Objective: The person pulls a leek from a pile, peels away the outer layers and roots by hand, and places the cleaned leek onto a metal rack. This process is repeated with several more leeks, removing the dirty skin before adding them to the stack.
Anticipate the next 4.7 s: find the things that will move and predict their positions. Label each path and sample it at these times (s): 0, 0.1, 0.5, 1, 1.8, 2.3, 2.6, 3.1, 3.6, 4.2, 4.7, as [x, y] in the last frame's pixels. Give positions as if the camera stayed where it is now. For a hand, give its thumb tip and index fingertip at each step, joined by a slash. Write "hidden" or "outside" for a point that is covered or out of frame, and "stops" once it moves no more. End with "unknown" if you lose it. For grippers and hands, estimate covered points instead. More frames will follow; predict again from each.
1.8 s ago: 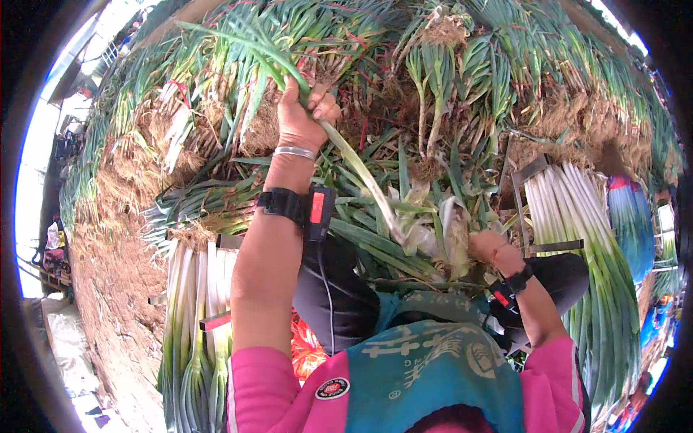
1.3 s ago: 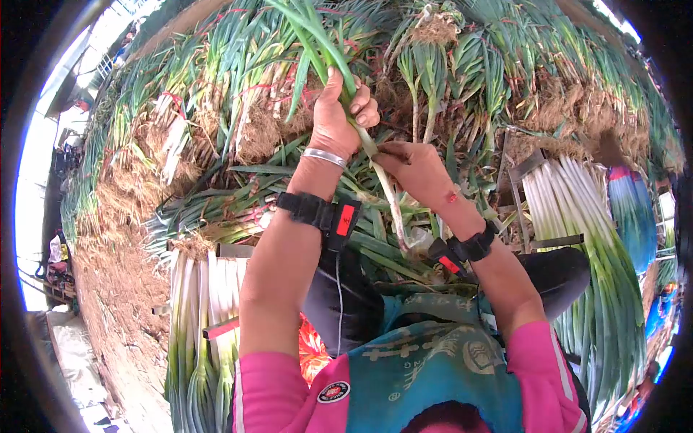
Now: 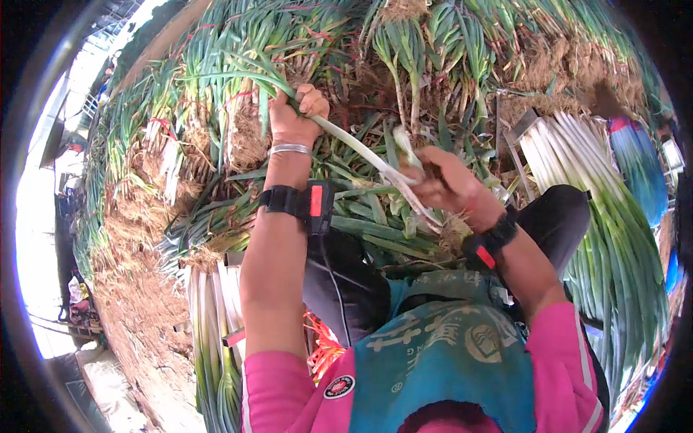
slender leek: [323, 123] [317, 127] [291, 146] [351, 135] [350, 149] [374, 149] [336, 120] [341, 117] [315, 128] [334, 112] [351, 117]
thin curved leek: [397, 84] [397, 84] [397, 84] [397, 84] [410, 85] [385, 138] [355, 104] [362, 113] [333, 119] [365, 98] [379, 92]
left hand: [280, 81]/[294, 91] [274, 91]/[288, 96] [246, 117]/[262, 117] [352, 107]/[358, 112] [349, 124]/[351, 123] [368, 123]/[375, 119] [330, 78]/[330, 78] [336, 83]/[343, 83] [292, 87]/[296, 89] [335, 73]/[335, 74] [377, 98]/[375, 96]
right hand: [423, 154]/[414, 167] [434, 185]/[425, 200] [517, 292]/[520, 296] [401, 115]/[405, 104] [421, 137]/[421, 139] [447, 237]/[444, 219] [416, 205]/[404, 200] [375, 120]/[378, 111] [426, 154]/[409, 153] [371, 122]/[368, 130] [391, 104]/[379, 111]

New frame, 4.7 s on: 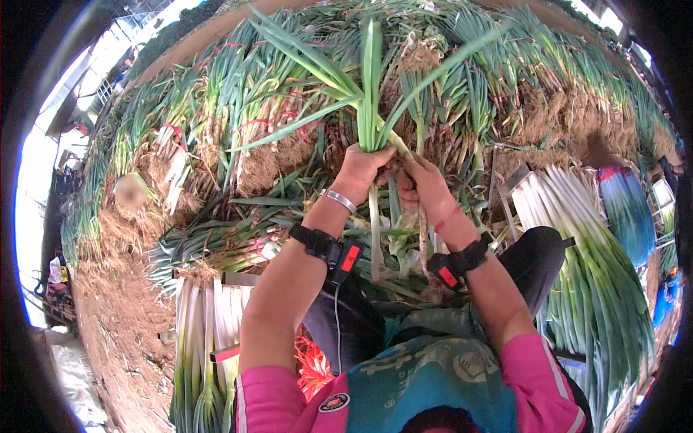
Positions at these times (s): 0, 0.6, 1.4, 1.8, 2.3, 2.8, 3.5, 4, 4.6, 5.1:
slender leek: [371, 162] [336, 181] [317, 181] [292, 187] [320, 175] [329, 176] [301, 155] [284, 165] [315, 151] [286, 153]
thin curved leek: [396, 143] [420, 133] [331, 162] [312, 167] [337, 160] [350, 162] [316, 150] [280, 177] [295, 182] [276, 183]
left hand: [396, 148]/[394, 146] [350, 144]/[351, 148] [312, 137]/[311, 137] [280, 149]/[280, 152] [325, 127]/[319, 131] [337, 125]/[333, 127] [290, 118]/[301, 118] [224, 137]/[247, 136] [244, 126]/[267, 122] [220, 142]/[240, 139]
right hand: [407, 156]/[395, 160] [424, 148]/[417, 153] [417, 212]/[404, 240] [547, 193]/[542, 202] [405, 191]/[403, 175] [368, 183]/[366, 178] [411, 168]/[396, 165] [448, 263]/[450, 259] [392, 242]/[395, 240] [579, 322]/[567, 325]

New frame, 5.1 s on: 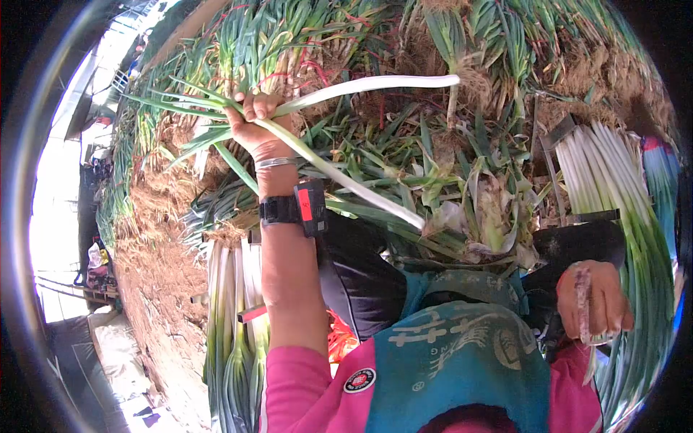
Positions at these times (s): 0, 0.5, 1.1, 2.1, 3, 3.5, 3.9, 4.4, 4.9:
slender leek: [292, 105] [339, 103] hidden hidden hidden hidden hidden hidden hidden
thin curved leek: [287, 137] [354, 107] hidden hidden hidden hidden hidden hidden hidden
thick leek with fanned leaves: [454, 67] [454, 67] [454, 67] [454, 67] [448, 135] [449, 131] [456, 104] [410, 103] [380, 108]
left hand: [220, 106]/[238, 99] [313, 65]/[313, 63] [447, 83]/[451, 84] [361, 80]/[365, 70] [428, 133]/[436, 136] [432, 116]/[431, 113] [416, 122]/[426, 113] [359, 74]/[370, 78] [366, 68]/[364, 58]
right hand: [614, 326]/[601, 329] [413, 138]/[411, 89] unknown

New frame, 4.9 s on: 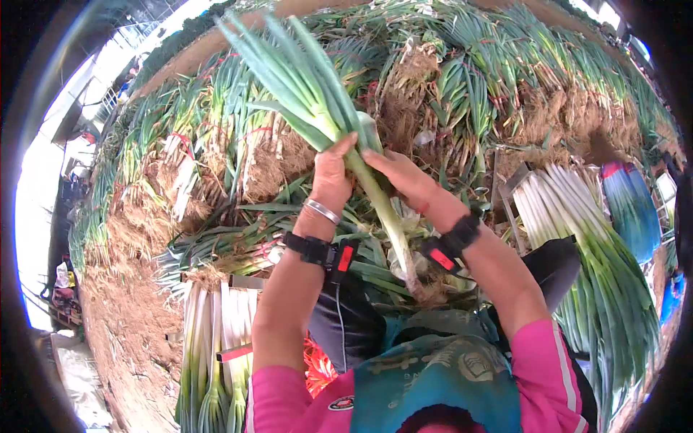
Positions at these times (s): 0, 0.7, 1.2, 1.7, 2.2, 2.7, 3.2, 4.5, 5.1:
thick leek with fanned leaves: [360, 168] [326, 167] [320, 194] [297, 185] [307, 190] [284, 150] [389, 124] [624, 214] [622, 223]
left hand: [353, 134]/[351, 125] [284, 129]/[298, 130] [271, 155]/[279, 163] [236, 165]/[249, 170] [243, 157]/[257, 162] [247, 153]/[255, 150] [369, 120]/[387, 115] [440, 174]/[441, 177] [444, 184]/[441, 186]
right hand: [367, 152]/[362, 163] [387, 161]/[381, 169] [461, 292]/[462, 305] [520, 272]/[516, 277] [432, 277]/[430, 282] [498, 270]/[496, 248] [392, 122]/[382, 116] [625, 221]/[628, 212] [622, 233]/[624, 219]

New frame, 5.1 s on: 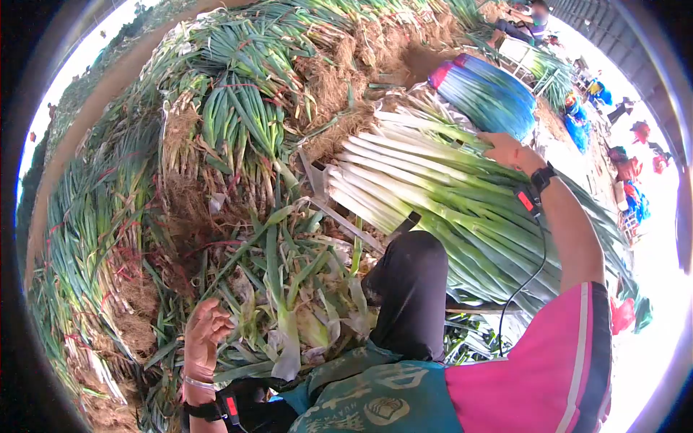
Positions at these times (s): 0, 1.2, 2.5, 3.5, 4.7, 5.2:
thick leek with fanned leaves: [476, 141] [458, 153] hidden hidden hidden hidden
thick leek with dark leaves: [269, 152] [269, 152] [269, 152] [254, 164] [286, 331] [316, 324]
left hand: [209, 314]/[216, 304] [209, 309]/[217, 300] [164, 334]/[170, 318] [160, 319]/[167, 310] [263, 326]/[275, 317] [261, 313]/[272, 305]
right hand: [483, 154]/[477, 135] [465, 159]/[466, 152] [251, 229]/[253, 226] [258, 198]/[269, 203] [381, 400]/[386, 386] [424, 400]/[423, 386]

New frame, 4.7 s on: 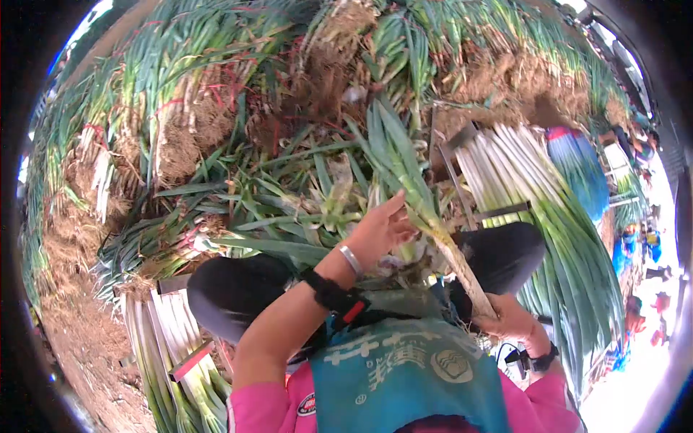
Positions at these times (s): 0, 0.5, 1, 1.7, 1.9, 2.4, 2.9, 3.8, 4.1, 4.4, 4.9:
thick leek with dark leaves: [424, 216] [469, 222] [447, 219] [399, 154] [396, 171] [377, 200] [301, 160] [247, 153] [228, 182] [225, 192] [226, 162]
left hand: [401, 201]/[409, 202] [434, 183]/[443, 184] [412, 193]/[412, 179] [284, 210]/[284, 202] [321, 231]/[315, 209] [355, 136]/[359, 136] [286, 92]/[286, 77] [175, 94]/[221, 92] [165, 124]/[191, 131] [150, 151]/[169, 153] [148, 153]/[168, 149]
right hand: [475, 320]/[477, 312] [504, 336]/[503, 325] [491, 317]/[493, 310] [451, 213]/[442, 224] [466, 260]/[455, 263] [464, 256]/[454, 238] [326, 187]/[336, 193] [354, 166]/[338, 167] [353, 226]/[359, 245] [432, 295]/[446, 315] [357, 226]/[345, 239]

